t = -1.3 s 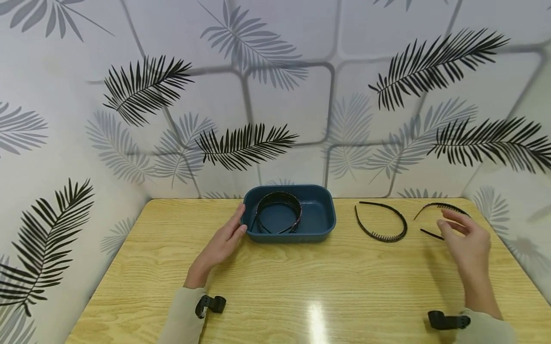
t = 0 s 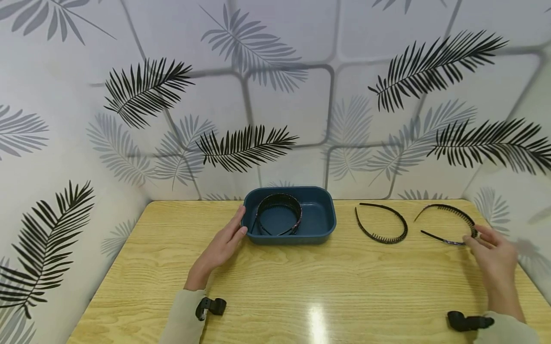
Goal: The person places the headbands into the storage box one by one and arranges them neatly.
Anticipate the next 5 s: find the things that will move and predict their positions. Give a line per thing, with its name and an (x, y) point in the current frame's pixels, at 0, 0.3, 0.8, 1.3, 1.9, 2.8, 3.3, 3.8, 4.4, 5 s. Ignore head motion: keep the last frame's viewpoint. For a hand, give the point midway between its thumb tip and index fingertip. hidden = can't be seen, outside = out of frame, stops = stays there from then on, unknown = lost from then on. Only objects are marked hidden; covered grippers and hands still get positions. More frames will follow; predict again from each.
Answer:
black toothed headband with purple decoration: (448, 224) (448, 224) (448, 225) (449, 226) (450, 226) (444, 219) (438, 217) (425, 215) (414, 217) (403, 215)
right hand: (451, 225) (450, 227) (451, 230) (454, 230) (453, 227) (450, 221) (444, 218) (434, 216) (422, 216) (412, 213)

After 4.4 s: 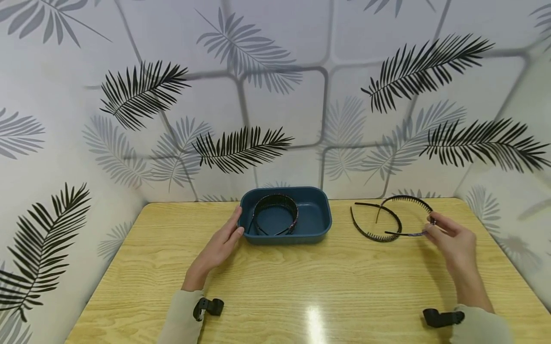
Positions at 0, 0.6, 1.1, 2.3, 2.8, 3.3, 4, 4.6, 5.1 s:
black toothed headband with purple decoration: (406, 215) (396, 214) (386, 213) (359, 217) (356, 216) (343, 220) (326, 219) (302, 214) (283, 210)
right hand: (415, 214) (405, 212) (397, 211) (372, 214) (370, 212) (357, 215) (342, 212) (320, 205) (305, 199)

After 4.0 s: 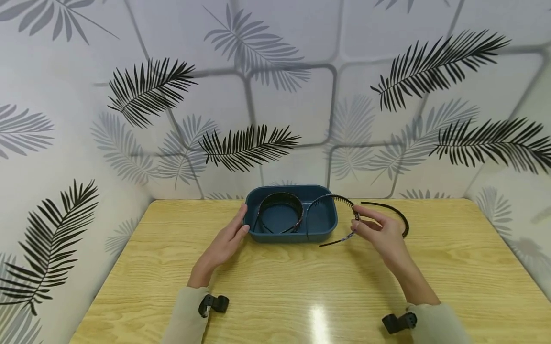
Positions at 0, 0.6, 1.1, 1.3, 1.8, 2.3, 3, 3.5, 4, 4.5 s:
black toothed headband with purple decoration: (332, 219) (308, 213) (289, 209) (284, 208) stops
right hand: (349, 212) (326, 204) (311, 198) (305, 197) (298, 198) (296, 198) (296, 201) (296, 201) (301, 200) (311, 202)

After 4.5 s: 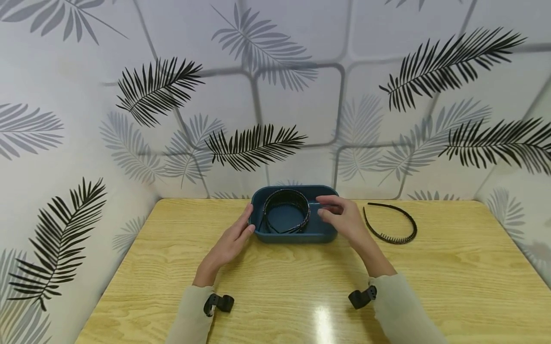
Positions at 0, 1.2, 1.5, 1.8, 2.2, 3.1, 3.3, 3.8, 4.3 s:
right hand: (317, 203) (345, 211) (352, 212) (361, 210) (369, 210) (395, 210) (399, 211) (404, 217) (401, 223)

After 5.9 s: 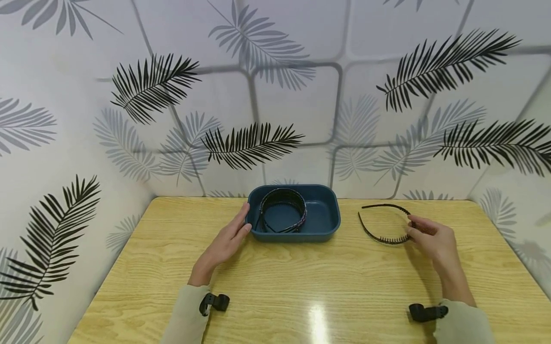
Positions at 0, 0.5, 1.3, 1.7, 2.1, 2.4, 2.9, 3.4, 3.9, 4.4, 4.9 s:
plain black toothed headband: (386, 224) (386, 222) (379, 212) (369, 212) (354, 213) (348, 214) (339, 215) (330, 213) (311, 211) (300, 208) (285, 204)
right hand: (396, 219) (397, 215) (392, 208) (382, 207) (368, 209) (363, 209) (355, 210) (347, 208) (334, 206) (321, 202) (307, 196)

